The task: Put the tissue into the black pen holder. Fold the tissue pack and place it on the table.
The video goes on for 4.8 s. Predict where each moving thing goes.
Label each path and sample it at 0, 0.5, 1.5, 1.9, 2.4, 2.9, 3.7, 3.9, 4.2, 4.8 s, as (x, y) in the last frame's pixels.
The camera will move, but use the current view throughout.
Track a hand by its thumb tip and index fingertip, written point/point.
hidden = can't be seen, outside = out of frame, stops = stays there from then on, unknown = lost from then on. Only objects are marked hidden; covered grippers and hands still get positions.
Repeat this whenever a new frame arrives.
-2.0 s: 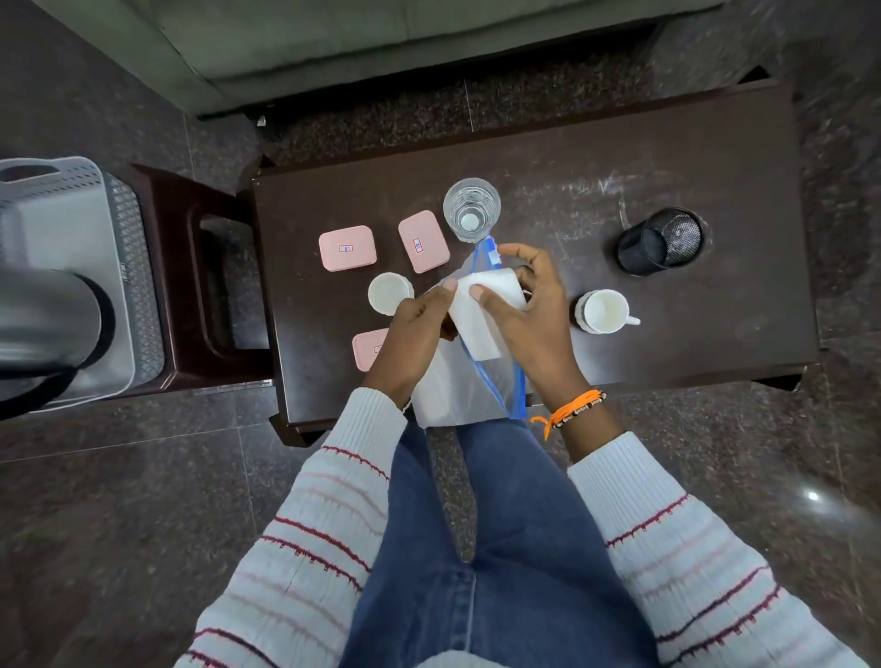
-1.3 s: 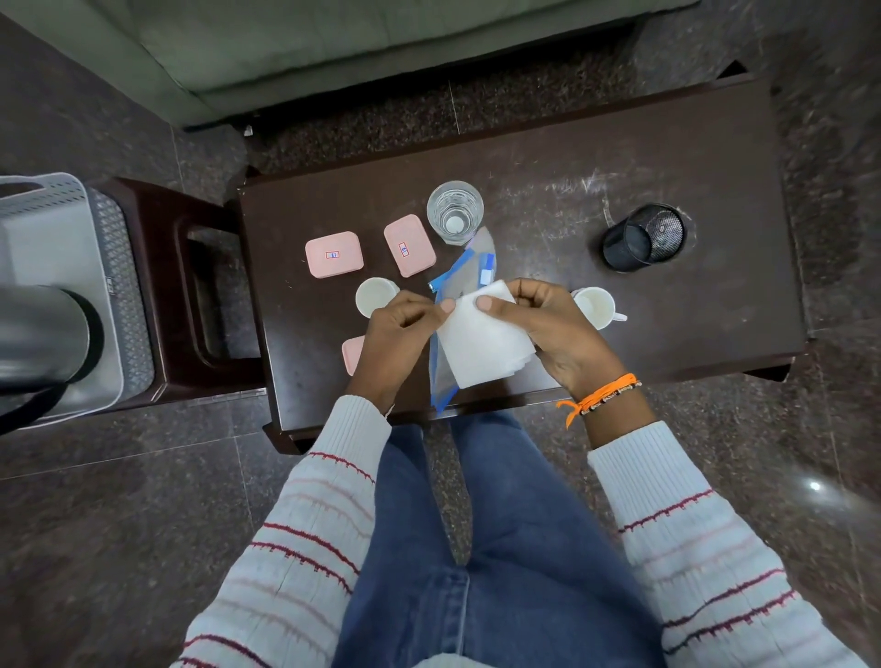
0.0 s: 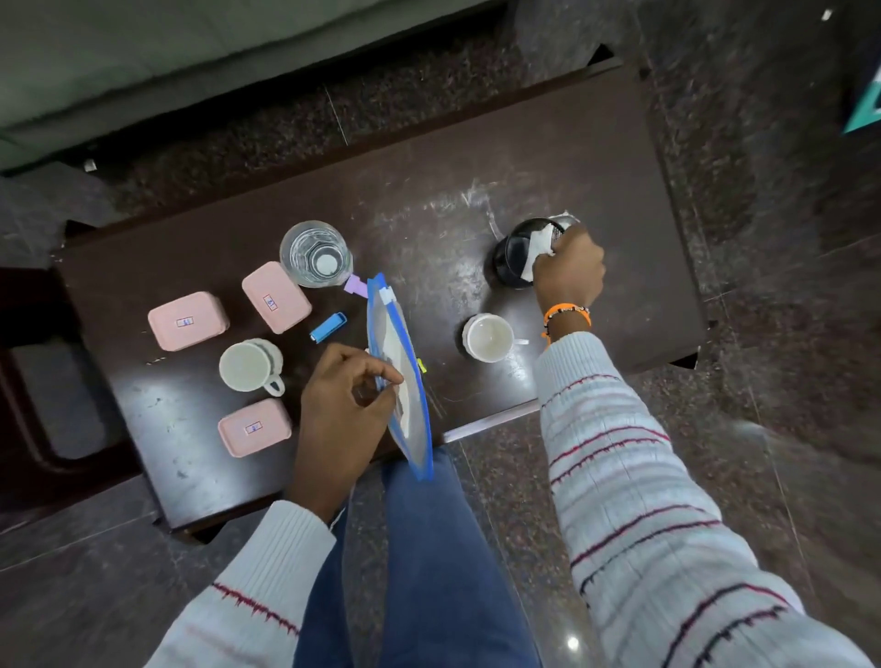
folded white tissue: (538, 251) (526, 247) (462, 240) (376, 234) stops
clear zip tissue pack with blue seal: (402, 379) (410, 382) (354, 383) (308, 404) (283, 386) (305, 402) (300, 476) (304, 465) (345, 451) (328, 421)
black mesh pen holder: (520, 253) (520, 253) (465, 240) (380, 231) stops
left hand: (393, 383)/(405, 377) (404, 386)/(415, 380) (347, 393)/(339, 397) (295, 406)/(266, 422) (270, 390)/(233, 391) (237, 403)/(213, 378) (249, 483)/(242, 471) (238, 462)/(243, 469) (270, 466)/(277, 466) (263, 421)/(269, 411)
right hand: (556, 251)/(557, 250) (541, 259)/(534, 263) (455, 266)/(478, 204) (375, 260)/(378, 192) (387, 427)/(356, 359) (339, 403)/(321, 405) (328, 442)/(352, 428) (349, 453)/(355, 423) (411, 439)/(398, 421) (380, 390)/(373, 376)

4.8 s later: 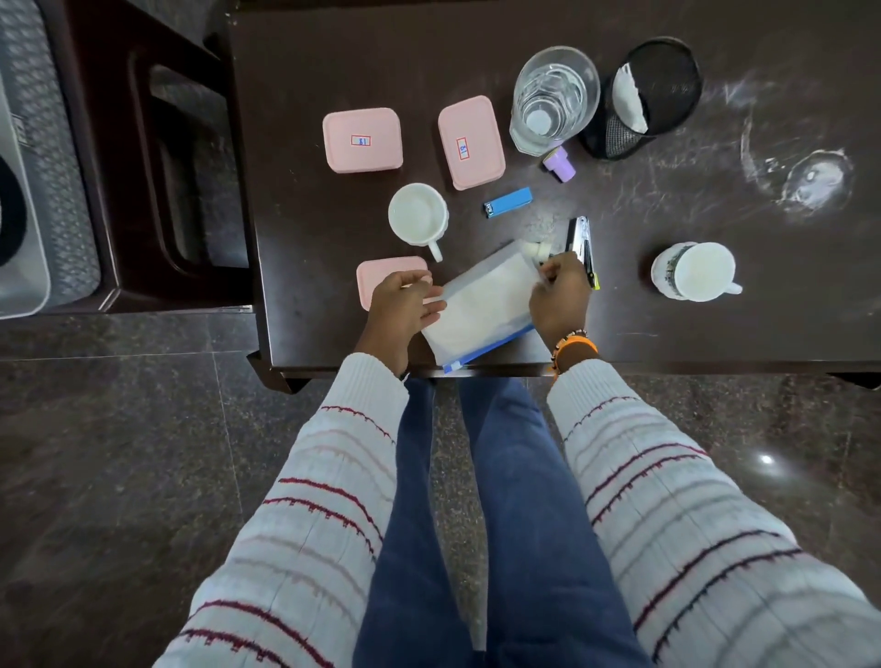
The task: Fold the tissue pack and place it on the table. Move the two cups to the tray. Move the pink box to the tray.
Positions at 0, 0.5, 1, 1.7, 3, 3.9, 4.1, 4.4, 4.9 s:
clear zip tissue pack with blue seal: (485, 306) (481, 300) (461, 295) stops
white cup: (417, 215) (417, 215) (537, 252) (593, 272) outside outside outside stops
white cup: (695, 271) (695, 271) (695, 271) (696, 278) outside outside stops
left hand: (426, 280)/(430, 273) (449, 246)/(447, 254) (540, 295)/(549, 311) (590, 306)/(604, 323) outside outside (94, 289)/(112, 300) (320, 309)/(327, 315) (365, 301)/(365, 299)
right hand: (549, 292)/(543, 274) (532, 289)/(525, 275) (673, 301)/(674, 284) (729, 305)/(734, 297) outside (6, 184)/(26, 202) (144, 215)/(153, 233) (362, 211)/(362, 223) (389, 160)/(380, 162)

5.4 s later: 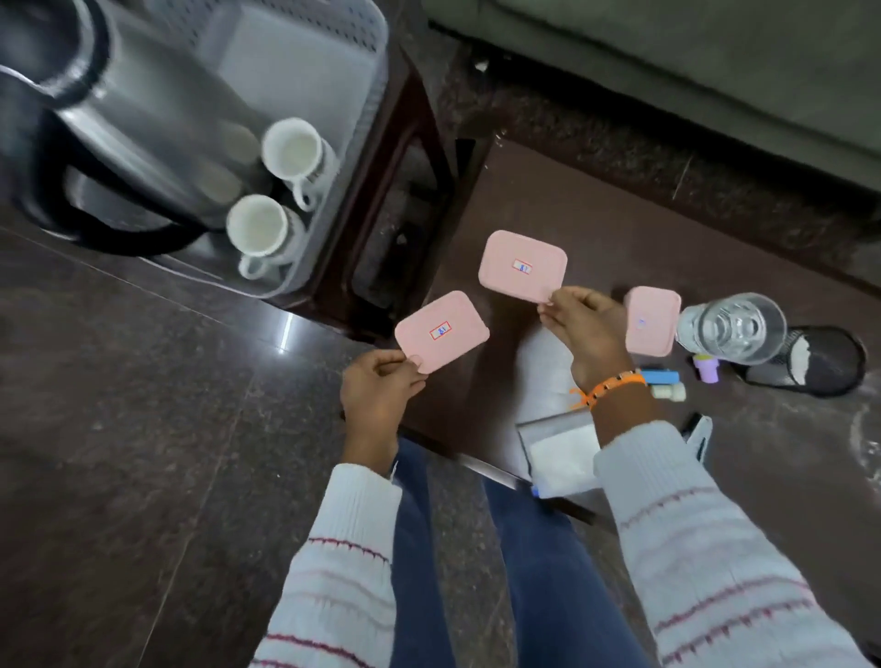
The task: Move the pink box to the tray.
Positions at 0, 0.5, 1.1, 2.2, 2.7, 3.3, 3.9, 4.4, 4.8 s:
pink lidded box: (442, 332) (311, 84) (322, 60) hidden (341, 86) (341, 86) (341, 86) (341, 86) hidden
pink lidded box: (522, 267) (388, 171) (393, 97) (327, 57) stops
pink lidded box: (651, 321) (651, 321) (651, 321) (651, 321) (651, 321) (651, 321) (647, 317) (551, 277) (331, 81)
small blue stapler: (659, 376) (659, 376) (659, 376) (659, 376) (659, 376) (659, 376) (637, 373) (595, 345) (444, 277)
left hand: (414, 362)/(410, 358) (303, 129)/(274, 110) (287, 91)/(295, 96) (297, 79)/(330, 55) (360, 158)/(385, 147) (597, 371)/(599, 370) (624, 339)/(617, 333) (520, 302)/(523, 293) (294, 116)/(292, 74)
right hand: (553, 290)/(555, 291) (411, 208)/(403, 201) (415, 137)/(407, 125) (323, 72)/(331, 72) (427, 166)/(421, 156) (672, 439)/(667, 421) (672, 373)/(656, 356) (613, 361)/(607, 337) (440, 285)/(441, 260)

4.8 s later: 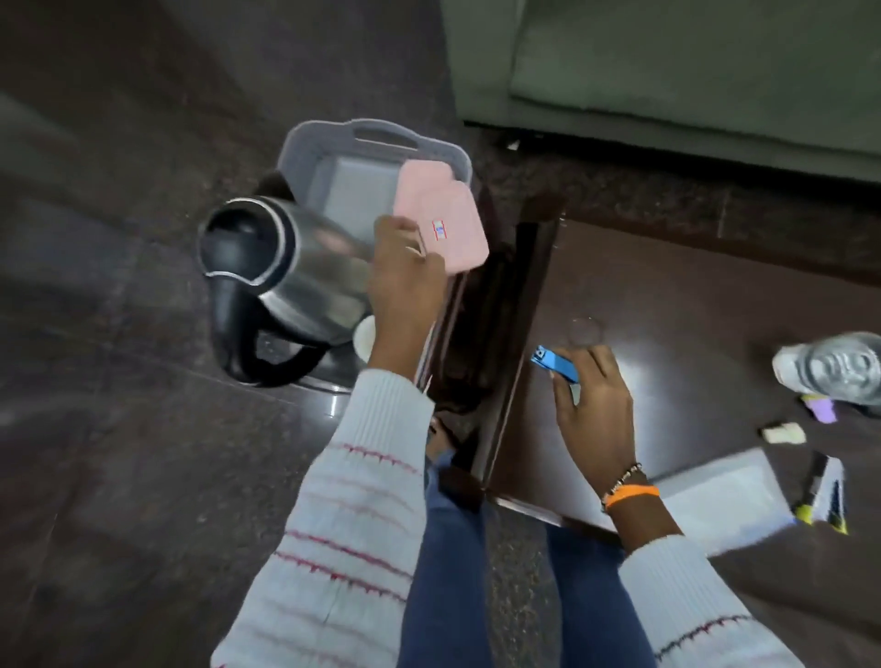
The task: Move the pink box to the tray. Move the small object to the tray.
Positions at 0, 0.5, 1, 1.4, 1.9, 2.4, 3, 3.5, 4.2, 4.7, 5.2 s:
pink lidded box: (449, 227) (378, 176) (375, 172) (370, 194) stops
small blue stapler: (555, 364) (514, 318) (446, 182) (353, 175) (325, 194) stops
small purple stamp: (820, 408) (820, 408) (820, 408) (820, 408) (820, 408) (820, 408) (820, 408) (816, 403) (573, 321) (435, 245) (427, 253)
small cream stamp: (783, 434) (783, 434) (783, 434) (783, 434) (783, 434) (783, 434) (783, 434) (780, 419) (485, 331) (367, 225) hidden
left hand: (425, 260)/(420, 229) (349, 182)/(331, 151) (365, 193)/(357, 180) (382, 264)/(374, 221) (388, 270)/(399, 240) (616, 407)/(638, 399) (768, 455)/(793, 434) (761, 439)/(775, 427) (479, 364)/(496, 331) (391, 255)/(391, 247) (377, 235)/(374, 230)
right hand: (556, 374)/(554, 352) (506, 322)/(509, 302) (433, 170)/(429, 155) (348, 163)/(350, 174) (400, 176)/(386, 183) (670, 408)/(645, 399) (878, 479)/(847, 452) (833, 439)/(802, 406) (583, 368)/(566, 335) (438, 276)/(420, 256) (455, 263)/(437, 247)

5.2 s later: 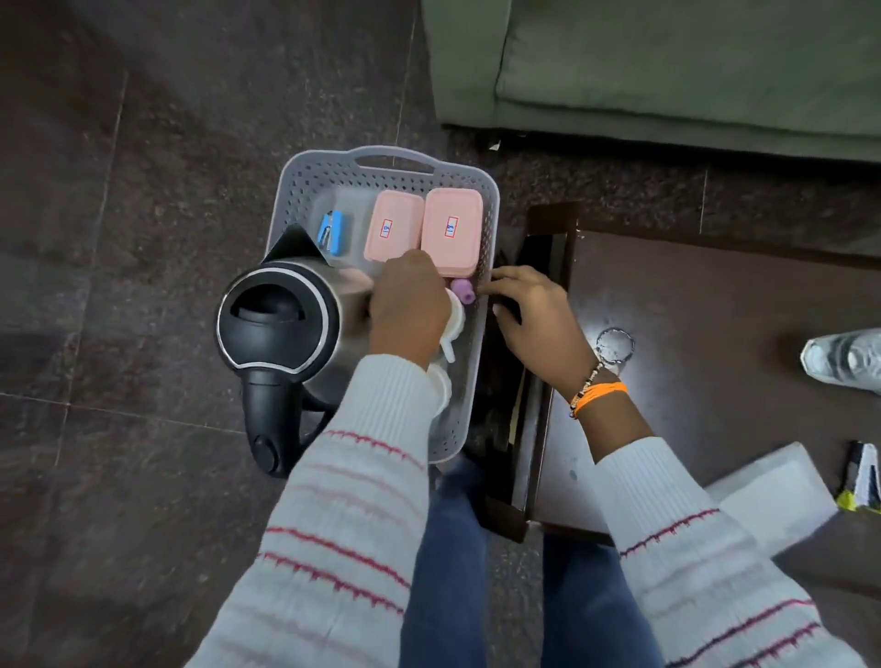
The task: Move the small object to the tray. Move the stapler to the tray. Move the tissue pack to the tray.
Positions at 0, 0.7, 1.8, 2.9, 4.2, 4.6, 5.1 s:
white and yellow stapler: (862, 477) (862, 477) (847, 450) (391, 250) (344, 236) stops
left hand: (420, 284)/(411, 275) (695, 489)/(718, 491) (755, 462)/(790, 463) (435, 367)/(436, 347) (485, 396)/(503, 387) (692, 500)/(729, 506) (753, 521)/(758, 517)
right hand: (507, 305)/(482, 287) (790, 491)/(769, 467) (856, 454)/(859, 461) (395, 244)/(394, 242) (512, 342)/(501, 334) (756, 504)/(740, 492) (776, 509)/(796, 516)

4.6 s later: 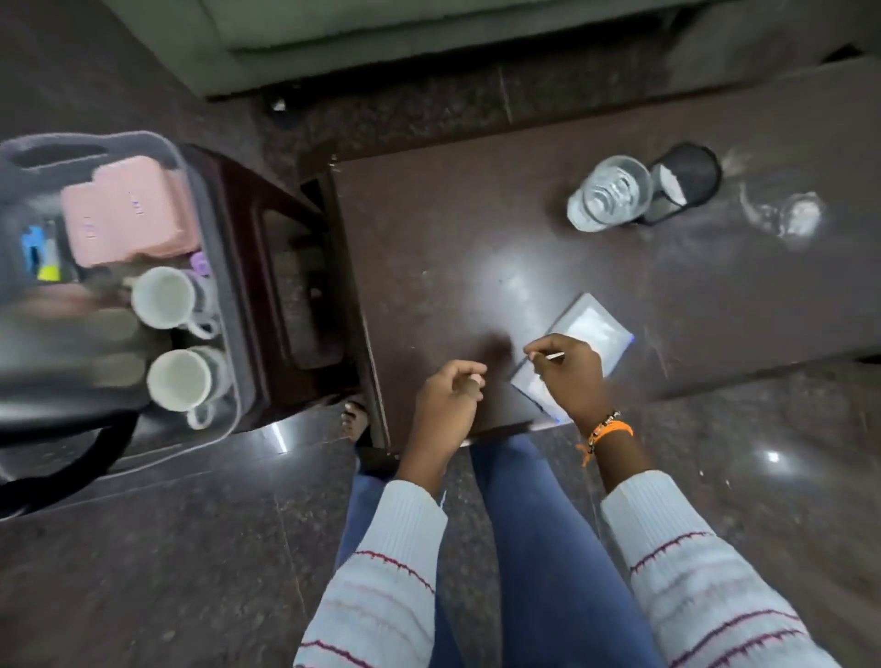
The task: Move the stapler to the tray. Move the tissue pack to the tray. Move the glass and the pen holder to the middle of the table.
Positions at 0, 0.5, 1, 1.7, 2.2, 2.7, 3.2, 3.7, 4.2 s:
clear zip tissue pack with blue seal: (589, 344) (578, 357) (508, 342) (166, 226) (49, 221) (47, 227) (47, 227) hidden hidden
left hand: (471, 377)/(491, 370) (552, 374)/(560, 369) (506, 342)/(485, 330) (210, 317)/(191, 302) (199, 347)/(195, 332) (196, 331)/(189, 318) (478, 320)/(489, 306) (634, 238)/(598, 217) (647, 221)/(610, 188)
right hand: (538, 359)/(524, 354) (587, 356)/(608, 356) (525, 327)/(517, 313) (236, 216)/(218, 198) (77, 181)/(77, 175) (181, 215)/(168, 206) (524, 300)/(514, 291) (729, 207)/(724, 196) (718, 197)/(709, 179)

